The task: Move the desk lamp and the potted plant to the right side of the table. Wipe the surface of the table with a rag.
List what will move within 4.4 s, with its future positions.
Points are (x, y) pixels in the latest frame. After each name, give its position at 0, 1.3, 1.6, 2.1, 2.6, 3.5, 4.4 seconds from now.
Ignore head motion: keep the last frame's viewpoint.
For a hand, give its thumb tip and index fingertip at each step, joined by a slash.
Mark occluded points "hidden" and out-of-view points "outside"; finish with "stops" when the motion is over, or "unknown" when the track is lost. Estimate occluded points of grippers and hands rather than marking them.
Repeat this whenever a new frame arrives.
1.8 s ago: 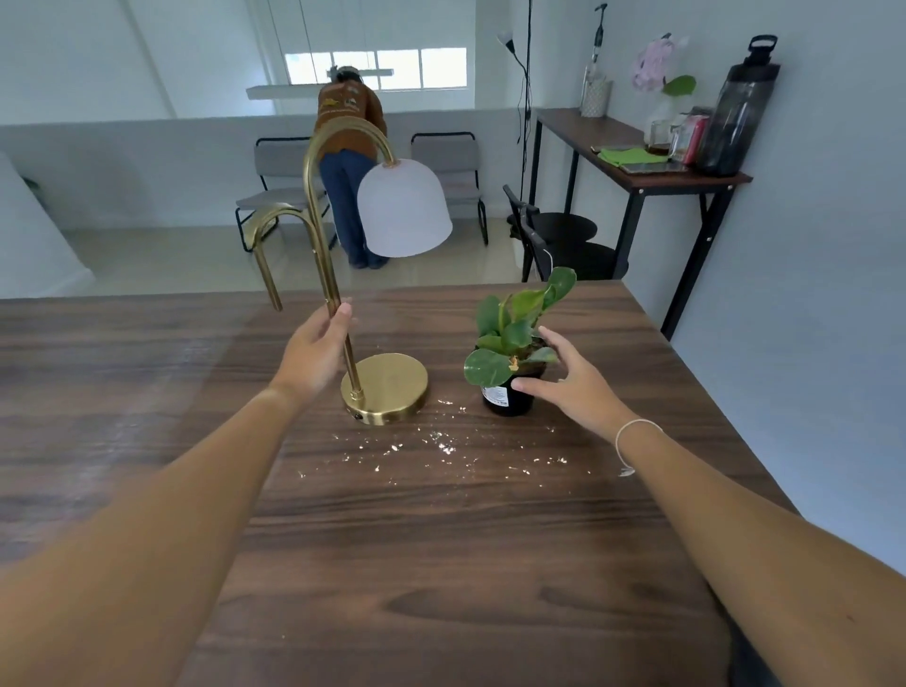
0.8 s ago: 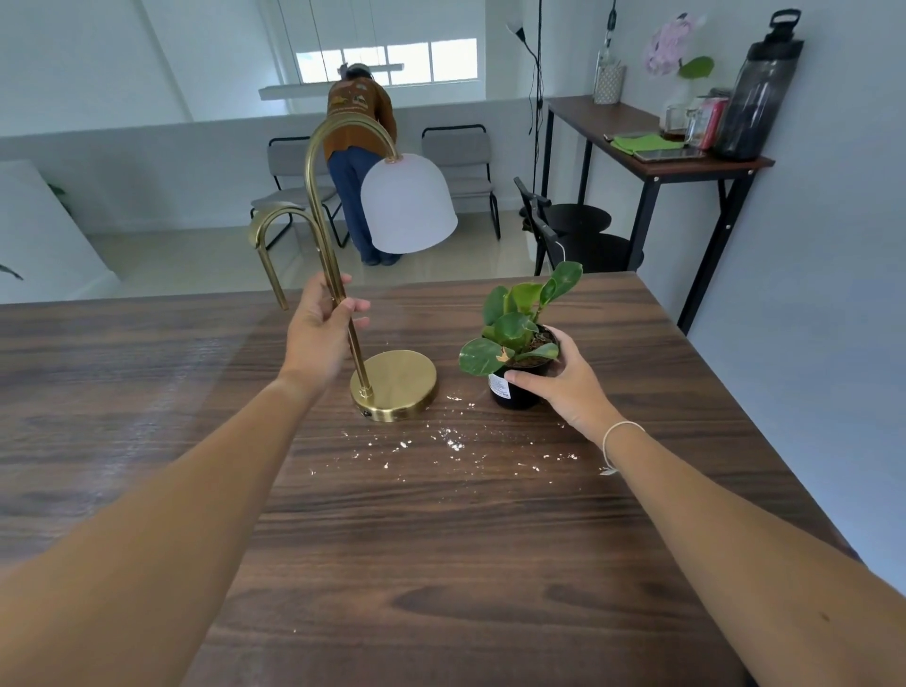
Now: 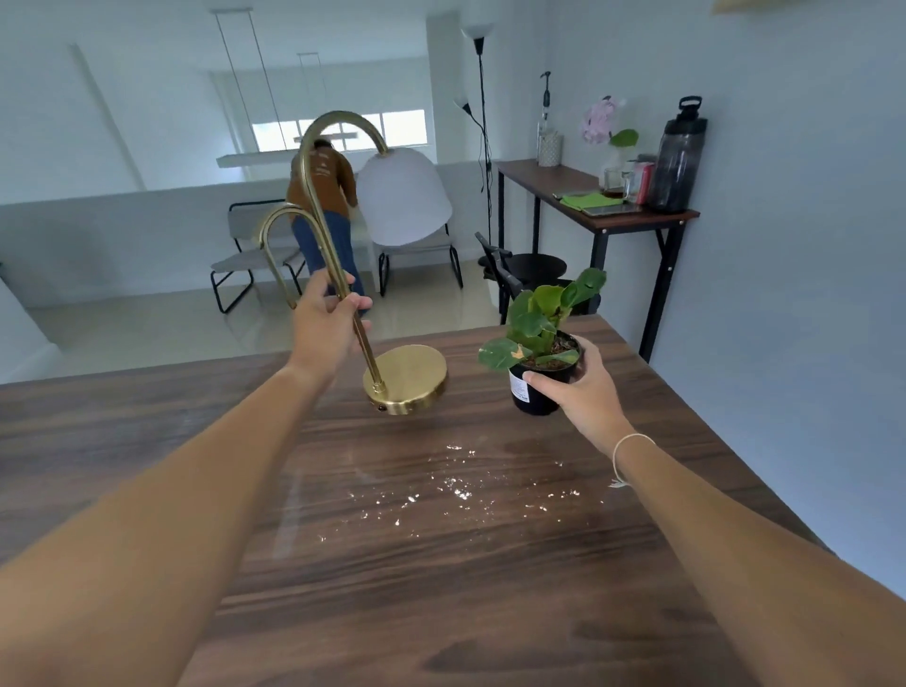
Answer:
brass desk lamp with white shade: (335, 269) (496, 254) stops
small green plant in black pot: (541, 350) (591, 312) stops
dark gray rag: (785, 679) (785, 679) (785, 679) (785, 679) (857, 680) (477, 464) (379, 491)
left hand: (352, 293)/(352, 278) (504, 269)/(506, 260) (499, 286)/(482, 270) (479, 385)/(477, 363) (455, 458)/(459, 429) (306, 493)/(320, 497) (290, 478)/(317, 491)
right hand: (524, 379)/(554, 336) (577, 325)/(599, 305) (585, 329)/(623, 305) (644, 447)/(665, 417) (773, 584)/(779, 551) (446, 440)/(448, 423) (367, 485)/(354, 464)

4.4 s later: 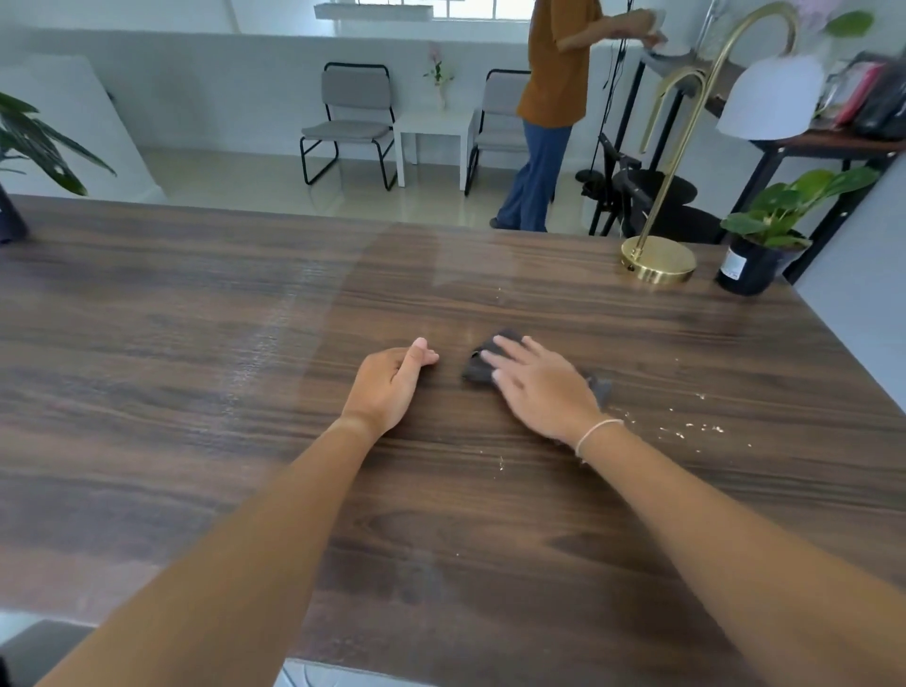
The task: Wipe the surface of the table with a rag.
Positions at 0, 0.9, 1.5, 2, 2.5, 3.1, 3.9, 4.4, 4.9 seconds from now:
dark gray rag: (531, 374) (604, 438) (691, 423) (627, 355) (552, 290) (503, 236) (435, 231) (476, 247) (458, 324)
left hand: (422, 343)/(440, 362) (489, 335)/(500, 349) (554, 322)/(558, 334) (472, 297)/(478, 307) (424, 260)/(428, 285) (419, 244)/(414, 274) (414, 240)/(426, 266) (410, 236)/(424, 256) (402, 259)/(418, 276)
right hand: (495, 368)/(480, 345) (561, 442)/(540, 409) (663, 428)/(633, 401) (595, 355)/(573, 335) (529, 290)/(515, 275) (482, 233)/(477, 224) (416, 235)/(404, 229) (456, 252)/(445, 242) (436, 329)/(419, 316)

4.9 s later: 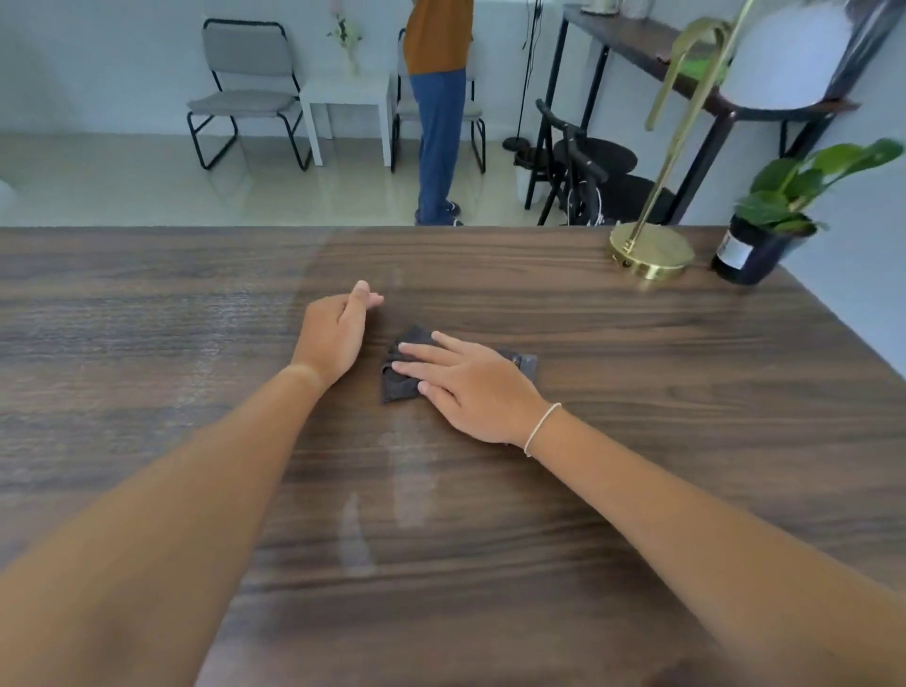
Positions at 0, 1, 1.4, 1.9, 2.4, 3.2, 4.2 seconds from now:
dark gray rag: (450, 368) (582, 569) (642, 616) (545, 649) outside (772, 472) (631, 489)
left hand: (362, 286)/(382, 302) (367, 518)/(391, 510) (367, 531)/(393, 527) (360, 532)/(391, 530) (491, 507)/(508, 508) (583, 407)/(571, 410) (551, 389)/(552, 400)
right hand: (423, 379)/(395, 361) (544, 666)/(514, 586) outside/(575, 603) outside/(442, 666) outside (811, 498)/(766, 450) (666, 545)/(617, 503)

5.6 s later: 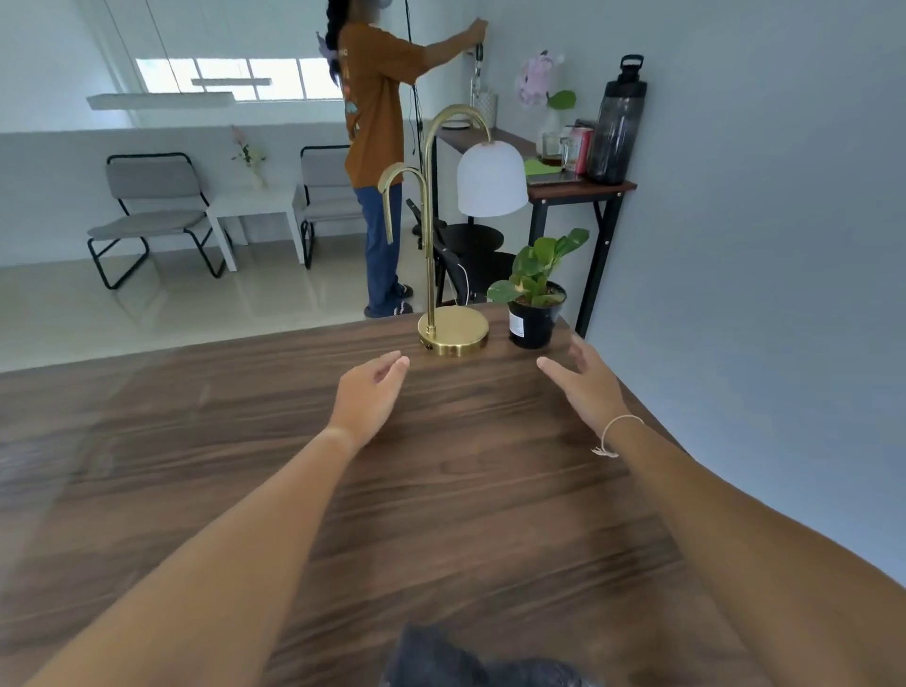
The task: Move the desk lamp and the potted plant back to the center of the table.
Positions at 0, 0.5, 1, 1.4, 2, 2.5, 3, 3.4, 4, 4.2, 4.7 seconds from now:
brass desk lamp with white shade: (429, 234) (428, 226) (409, 230) (326, 265) (256, 341) (261, 347) stops
small green plant in black pot: (535, 293) (535, 292) (528, 304) (501, 347) (481, 406) stops
dark gray rag: (467, 666) (467, 666) (467, 666) (467, 666) (467, 666) (467, 666) (490, 669) outside outside outside outside
left hand: (406, 360)/(403, 351) (435, 295)/(440, 286) (418, 302)/(425, 300) (345, 346)/(357, 341) (295, 426)/(309, 418) (358, 534)/(340, 491) (547, 680)/(448, 600) outside/(374, 596) outside/(130, 642) outside/(133, 639) outside/(349, 638)
right hand: (537, 358)/(569, 333) (506, 319)/(551, 297) (501, 333)/(539, 313) (471, 386)/(509, 351) (449, 452)/(489, 400) (538, 513)/(562, 449) (594, 615)/(596, 547) (598, 613)/(595, 553) (599, 612)/(594, 554) (600, 615)/(595, 556) (598, 604)/(595, 546)

